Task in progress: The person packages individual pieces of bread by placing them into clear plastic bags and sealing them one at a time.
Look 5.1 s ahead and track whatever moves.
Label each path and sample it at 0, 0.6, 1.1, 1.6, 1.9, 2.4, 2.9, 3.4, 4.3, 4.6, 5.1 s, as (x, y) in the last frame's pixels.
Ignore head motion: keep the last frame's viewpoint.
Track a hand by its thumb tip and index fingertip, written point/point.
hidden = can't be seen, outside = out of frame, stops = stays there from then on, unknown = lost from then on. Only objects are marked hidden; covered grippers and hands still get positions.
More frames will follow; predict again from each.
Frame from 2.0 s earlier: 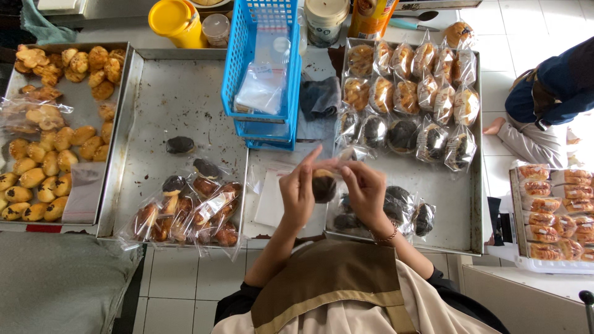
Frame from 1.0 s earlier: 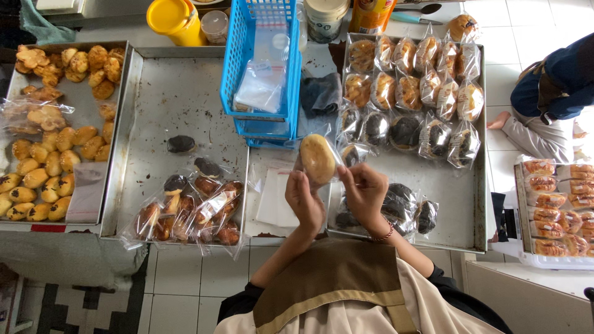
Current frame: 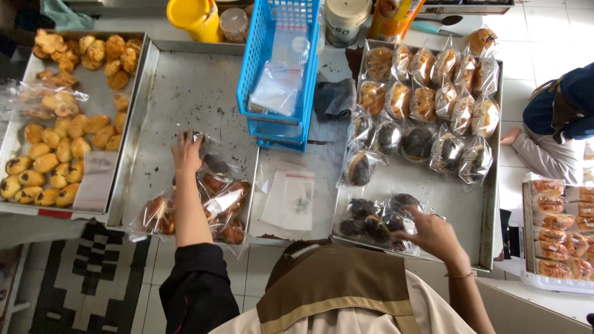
bagged chocolate-topped bun: (192, 139) (243, 157) (335, 198) (351, 203) (358, 201) (337, 195) (361, 185) (348, 195) (354, 188) (364, 162) (340, 160)
left hand: (196, 155)/(198, 133) (209, 140)/(231, 132) (310, 165)/(324, 146) (329, 173)/(345, 161) (351, 182)/(349, 167) (328, 166)/(327, 164) (353, 201)/(328, 175) (334, 172)/(346, 170) (324, 173)/(336, 157) (329, 164)/(333, 166) (315, 171)/(324, 163)
right hand: (392, 236)/(405, 209) (350, 202)/(354, 176) (345, 179)/(339, 172) (374, 170)/(377, 165) (356, 177)/(353, 163) (429, 148)/(424, 151) (338, 198)/(344, 179) (359, 187)/(355, 193) (372, 176)/(368, 176) (367, 168)/(367, 167) (362, 170)/(361, 183)

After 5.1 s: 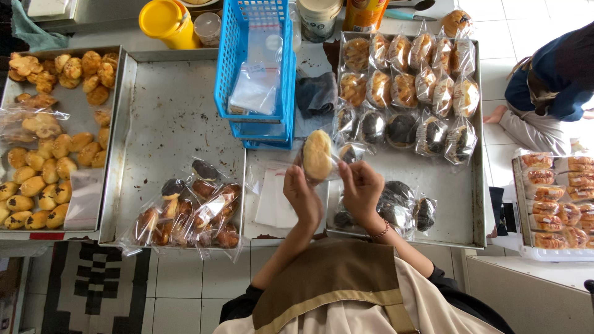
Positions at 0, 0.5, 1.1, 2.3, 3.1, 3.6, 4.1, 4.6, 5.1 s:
bagged chocolate-topped bun: (317, 155) (352, 175) (386, 199) (378, 169) stops
bagged chocolate-topped bun: (205, 170) (205, 170) (199, 164) (319, 213) (321, 208) (332, 199) (310, 164) (320, 194) (324, 192)
left hand: (298, 168)/(306, 159) (328, 176)/(309, 158) (219, 172)/(222, 171) (316, 193)/(329, 192) (316, 181)/(317, 174) (327, 182)/(325, 168) (314, 166)/(304, 155) (306, 178)/(323, 169) (303, 172)/(315, 168)
right hand: (343, 163)/(344, 176) (356, 188)/(353, 171) (387, 218)/(401, 195) (350, 179)/(351, 183) (326, 183)/(320, 168) (388, 131)/(375, 136) (319, 193)/(325, 167) (323, 191)/(333, 194) (341, 179)/(339, 178)

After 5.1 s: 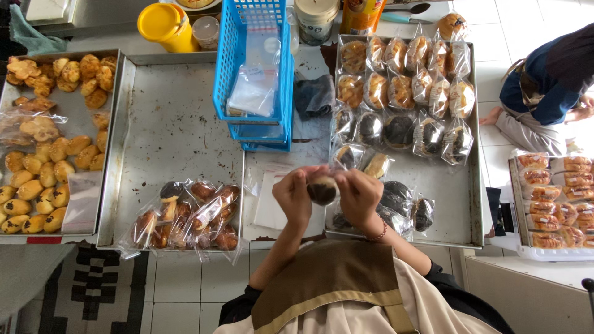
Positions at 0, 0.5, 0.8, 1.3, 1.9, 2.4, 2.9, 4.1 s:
bagged chocolate-topped bun: (322, 190) (328, 188) (324, 190) (325, 163) (303, 163) (348, 180) (349, 203) hidden
bagged chocolate-topped bun: (172, 191) (172, 191) (172, 191) (172, 191) (172, 191) (172, 191) (172, 191) (278, 188)
left hand: (301, 172)/(313, 168) (308, 167)/(318, 166) (306, 166)/(313, 169) (305, 165)/(309, 168) (294, 184)/(302, 181) (339, 190)/(335, 187) (325, 194)/(328, 194) (263, 187)/(261, 185)
right hand: (339, 178)/(336, 178) (341, 160)/(342, 164) (329, 169)/(337, 161) (336, 159)/(337, 167) (329, 168)/(335, 178) (372, 170)/(390, 171) (383, 170)/(395, 165) (292, 212)/(289, 168)

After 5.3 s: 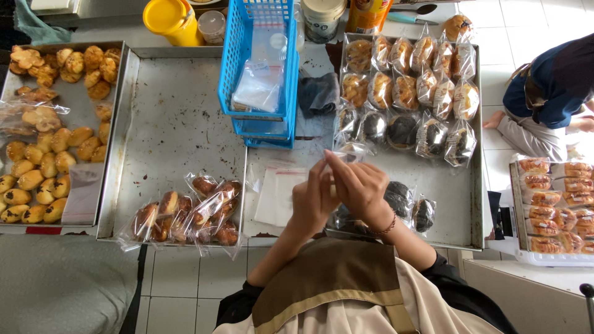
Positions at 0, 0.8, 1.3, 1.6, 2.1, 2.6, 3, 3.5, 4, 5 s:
bagged chocolate-topped bun: (329, 190) (312, 154) (324, 182) (326, 185) (325, 145) (318, 155) (347, 188) (390, 210) hidden hidden
bagged golden-brown bun: (214, 204) (214, 204) (214, 204) (214, 204) (214, 204) (214, 204) (214, 204) (214, 204) (210, 203) (329, 202)
left hand: (334, 177)/(326, 156) (318, 159)/(310, 151) (315, 165)/(328, 159) (309, 164)/(321, 159) (306, 159)/(310, 160) (301, 173)/(308, 163) (338, 169)/(336, 160) (224, 184)/(222, 167) (222, 190)/(216, 197) (300, 192)/(324, 178)
right hand: (335, 167)/(332, 152) (313, 183)/(320, 159) (320, 200)/(327, 187) (345, 164)/(344, 162) (347, 163)/(346, 161) (347, 163)/(351, 173) (349, 202)/(346, 182) (382, 228)/(401, 208) (367, 192)/(373, 170) (333, 190)/(342, 185)

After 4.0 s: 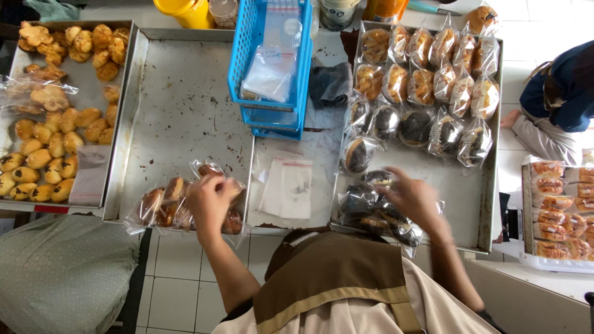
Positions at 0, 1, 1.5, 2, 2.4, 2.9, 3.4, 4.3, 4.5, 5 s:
bagged golden-brown bun: (218, 194) (341, 201) (339, 195) (336, 191) (345, 199) (333, 188) (342, 172) (364, 156) (353, 149) (388, 174)
left hand: (229, 180)/(222, 186) (311, 187)/(335, 174) (320, 178)/(329, 168) (325, 174)/(335, 168) (335, 172)/(334, 160) (319, 160)/(315, 155) (340, 181)/(315, 164) (333, 158)/(334, 162) (331, 162)/(336, 161) (355, 166)/(346, 148)
right hand: (377, 189)/(384, 167) (344, 187)/(353, 183) (340, 182)/(350, 173) (351, 179)/(351, 173) (338, 174)/(339, 157) (415, 128)/(408, 135) (326, 185)/(336, 168) (375, 160)/(371, 163) (369, 163)/(368, 170) (392, 189)/(376, 162)

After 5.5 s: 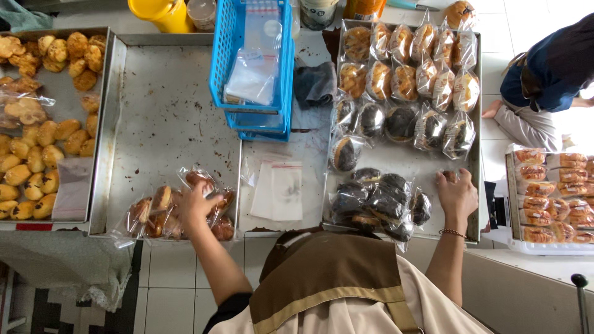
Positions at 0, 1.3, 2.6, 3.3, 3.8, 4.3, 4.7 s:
bagged golden-brown bun: (200, 181) (323, 192) (343, 197) (334, 175) (335, 194) (339, 185) (330, 150)
left hand: (220, 196)/(204, 183) (317, 190)/(319, 170) (329, 177)/(328, 159) (312, 180)/(289, 161) (322, 174)/(329, 166) (311, 165)/(321, 166) (307, 164)/(312, 151)
right hand: (438, 175)/(464, 171) (320, 199)/(323, 178) (386, 137)/(376, 138) (318, 191)/(322, 180) (336, 173)/(334, 174) (358, 163)/(352, 162) (350, 166)/(345, 168)

